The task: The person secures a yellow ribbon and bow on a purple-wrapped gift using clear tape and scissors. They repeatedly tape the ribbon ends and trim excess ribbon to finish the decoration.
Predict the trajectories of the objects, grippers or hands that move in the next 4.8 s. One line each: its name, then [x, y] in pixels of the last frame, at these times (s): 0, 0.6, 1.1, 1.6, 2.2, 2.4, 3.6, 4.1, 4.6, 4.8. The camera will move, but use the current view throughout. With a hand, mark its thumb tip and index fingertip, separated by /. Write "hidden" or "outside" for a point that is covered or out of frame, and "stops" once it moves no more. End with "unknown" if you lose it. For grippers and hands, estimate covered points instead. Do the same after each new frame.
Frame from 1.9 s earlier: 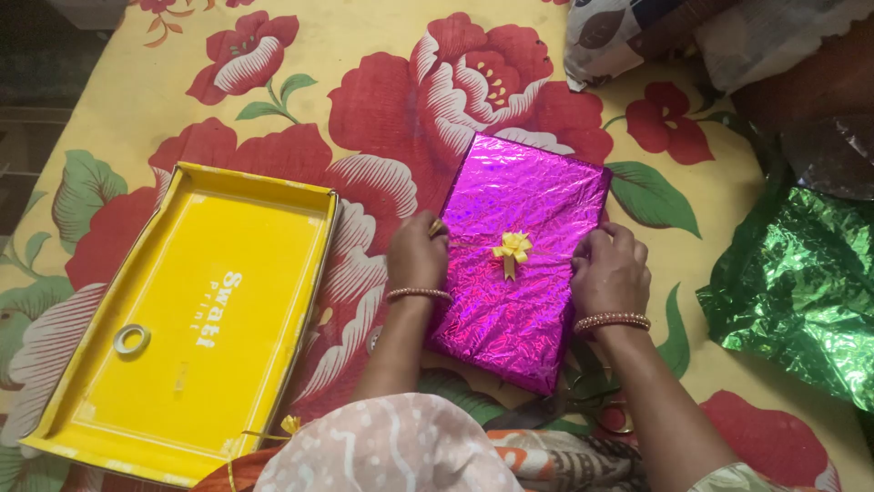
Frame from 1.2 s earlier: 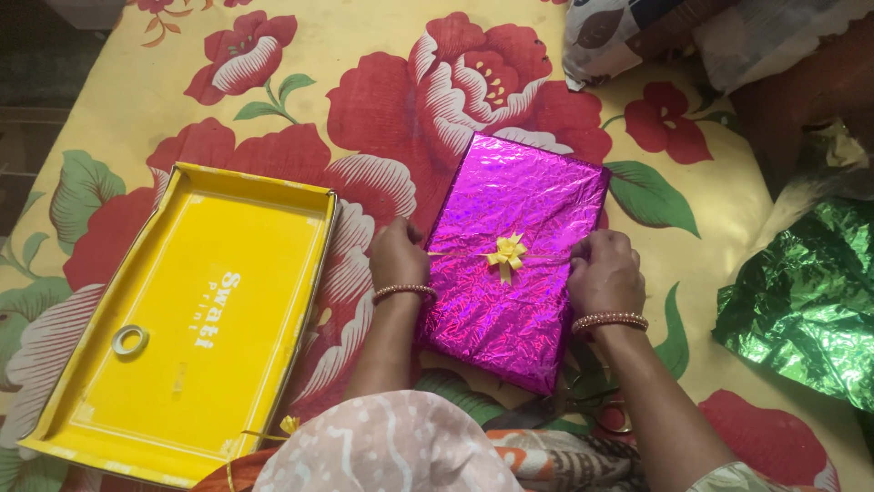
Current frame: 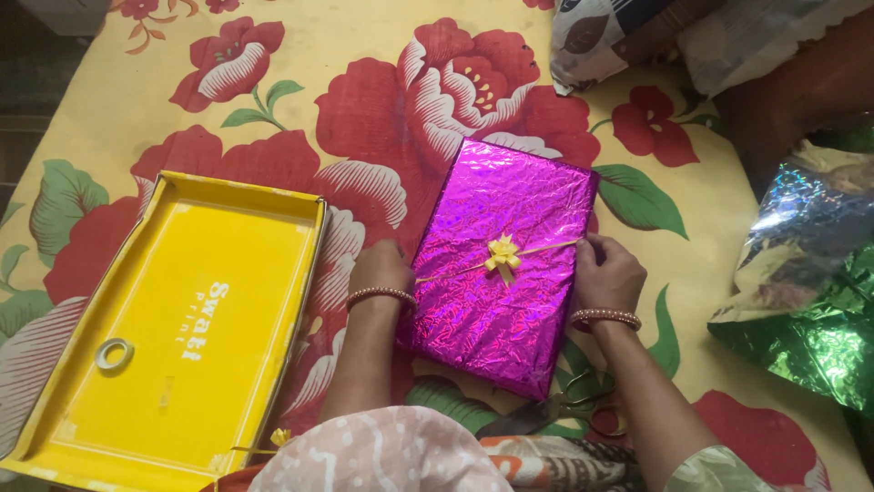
left hand: [399, 264]/[400, 259] [406, 282]/[403, 285] [402, 284]/[399, 289] [400, 282]/[403, 290] [395, 280]/[394, 281] [389, 271]/[391, 270] [467, 263]/[468, 214] [444, 318]/[429, 280] [400, 331]/[393, 326] [389, 319]/[379, 313]
right hand: [582, 241]/[588, 237] [584, 242]/[588, 244] [584, 241]/[588, 244] [584, 240]/[588, 243] [580, 240]/[585, 250] [581, 241]/[585, 253] [563, 244]/[587, 207] [460, 335]/[445, 280] [450, 344]/[433, 299] [447, 352]/[435, 296]

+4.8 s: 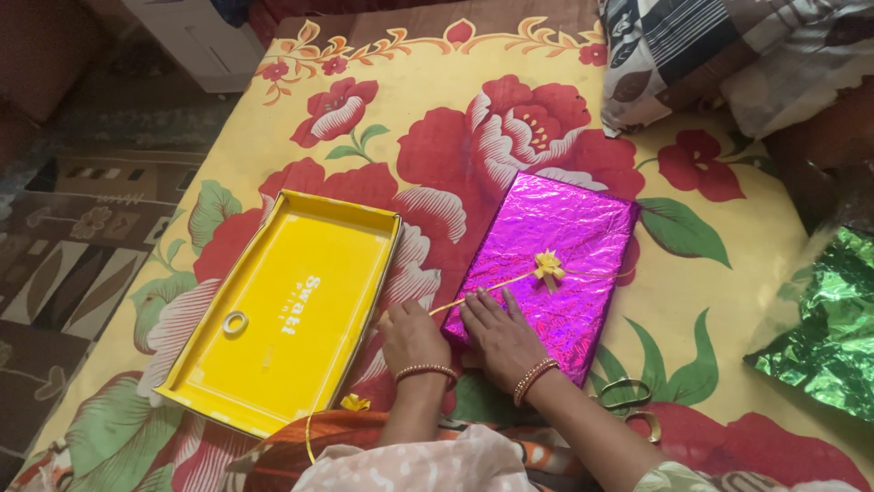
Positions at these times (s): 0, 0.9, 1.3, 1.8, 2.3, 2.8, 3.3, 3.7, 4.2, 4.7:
clear tape roll: hidden hidden [433, 295] [453, 287] [456, 282] [451, 277] [446, 278] [447, 276] [450, 275] [451, 286]
left hand: [420, 319]/[412, 313] [399, 302]/[382, 281] [433, 306]/[422, 286] [449, 295]/[432, 264] [451, 284]/[439, 270] [443, 280]/[435, 265] [435, 274]/[433, 266] [433, 278]/[430, 273] [431, 279]/[436, 275] [440, 281]/[440, 264]
right hand: [469, 352]/[461, 302] [449, 336]/[446, 297] [456, 313]/[443, 282] [474, 283]/[467, 276] [482, 277]/[468, 282] [472, 270]/[458, 289] [466, 279]/[460, 283] [462, 283]/[459, 282] [463, 284]/[461, 283] [470, 290]/[457, 295]

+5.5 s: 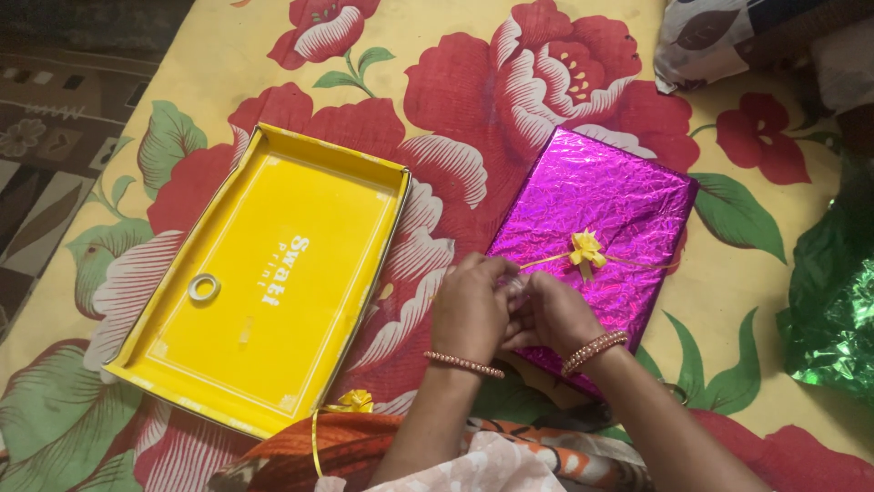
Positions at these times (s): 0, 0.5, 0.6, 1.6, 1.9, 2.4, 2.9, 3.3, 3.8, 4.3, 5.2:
clear tape roll: [513, 286] [502, 271] [502, 267] [499, 272] [498, 271] [505, 269] stops
left hand: [509, 283]/[512, 272] [488, 272]/[484, 250] [486, 266]/[486, 250] [488, 267]/[484, 267] [485, 262]/[478, 259] [492, 271]/[482, 272] [494, 273]/[478, 267] [474, 253]/[472, 242] [492, 263]/[488, 264] [491, 260]/[485, 256] [497, 260]/[488, 255]
right hand: [529, 281]/[505, 307] [517, 284]/[499, 282] [516, 283]/[502, 281] [506, 288]/[497, 277] [505, 285]/[499, 278] [512, 288]/[513, 279] [509, 282]/[508, 266] [510, 278]/[512, 269] [507, 279]/[510, 275] [510, 275]/[512, 274] [511, 281]/[509, 281]

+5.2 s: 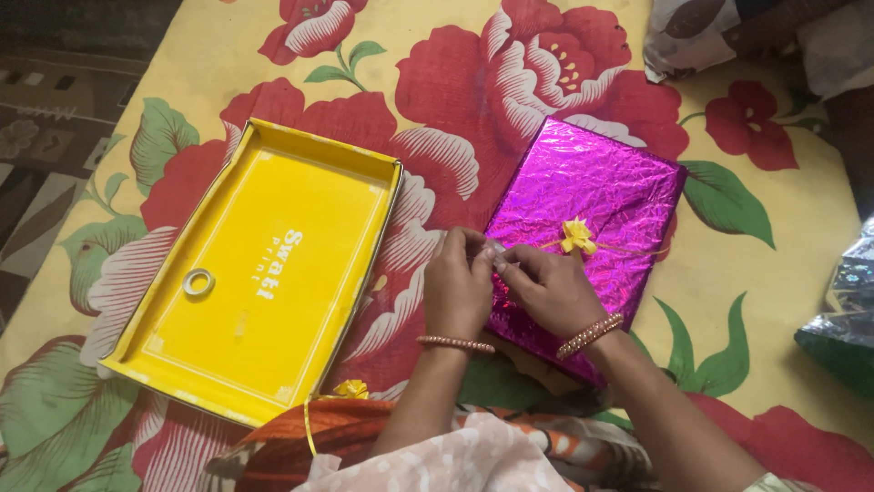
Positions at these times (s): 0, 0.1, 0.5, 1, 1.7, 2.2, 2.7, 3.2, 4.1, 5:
clear tape roll: [496, 254] [496, 253] [508, 258] hidden hidden [572, 307] [581, 347] [604, 336] [604, 343] [554, 291]
metal scissors: [662, 379] [662, 379] [662, 379] [662, 379] [662, 379] [662, 379] [662, 379] [662, 379] [662, 379] [583, 301]
left hand: [488, 247]/[479, 242] [487, 247]/[482, 242] [495, 252]/[489, 251] [545, 306]/[539, 301] [564, 336]/[567, 323] [557, 323]/[559, 317] [579, 334]/[574, 332] [592, 333]/[585, 329] [597, 331]/[588, 326] [539, 271]/[530, 265]
right hand: [502, 267]/[501, 268] [503, 267]/[500, 268] [513, 275]/[510, 270] [547, 313]/[541, 293] [575, 364]/[573, 306] [576, 348]/[585, 312] [592, 417]/[578, 394] [587, 386]/[584, 334] [588, 370]/[585, 358] [595, 333]/[609, 313]

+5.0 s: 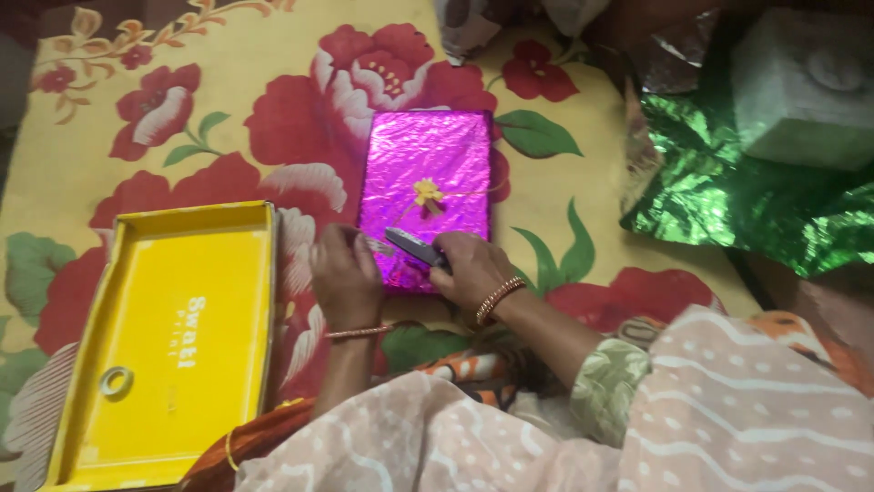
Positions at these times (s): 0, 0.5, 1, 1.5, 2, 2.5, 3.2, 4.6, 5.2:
clear tape roll: [380, 247] [373, 251] [371, 252] [369, 253] [368, 251] [398, 245] [393, 242] [369, 234] [366, 230]
metal scissors: [426, 253] [427, 254] [439, 259] [435, 258] [404, 219] [404, 214] [410, 212] [398, 278] [402, 283]
left hand: [361, 236]/[353, 235] [355, 239]/[346, 237] [356, 236]/[347, 245] [345, 238]/[340, 241] [339, 237]/[332, 239] [367, 235]/[360, 238] [360, 237]/[358, 242] [340, 252]/[341, 250] [339, 250]/[340, 250]
right hand: [434, 270]/[441, 252] [436, 267]/[435, 247] [468, 270]/[460, 251] [464, 274]/[455, 256] [402, 267]/[414, 221] [413, 249]/[413, 209] [420, 245]/[424, 204] [396, 287]/[413, 299] [392, 301]/[407, 303]

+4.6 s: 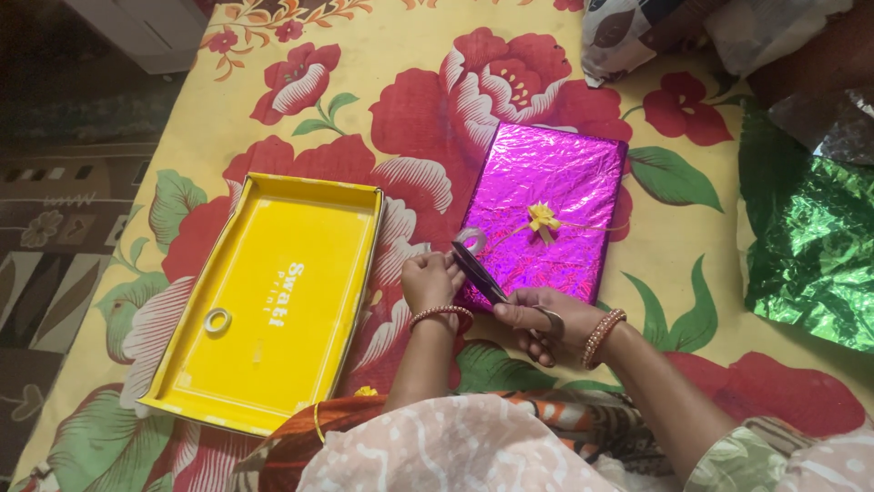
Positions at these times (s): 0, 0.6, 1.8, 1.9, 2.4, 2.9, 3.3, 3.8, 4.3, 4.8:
metal scissors: [497, 297] [500, 302] [539, 266] [546, 266] [544, 279] [541, 279] [564, 278] stops
right hand: [499, 308]/[509, 323] [491, 321]/[502, 325] [559, 302]/[557, 262] [569, 298]/[562, 261] [593, 293]/[563, 264] [578, 281]/[559, 266] [497, 295]/[493, 262] [481, 301]/[477, 263] stops

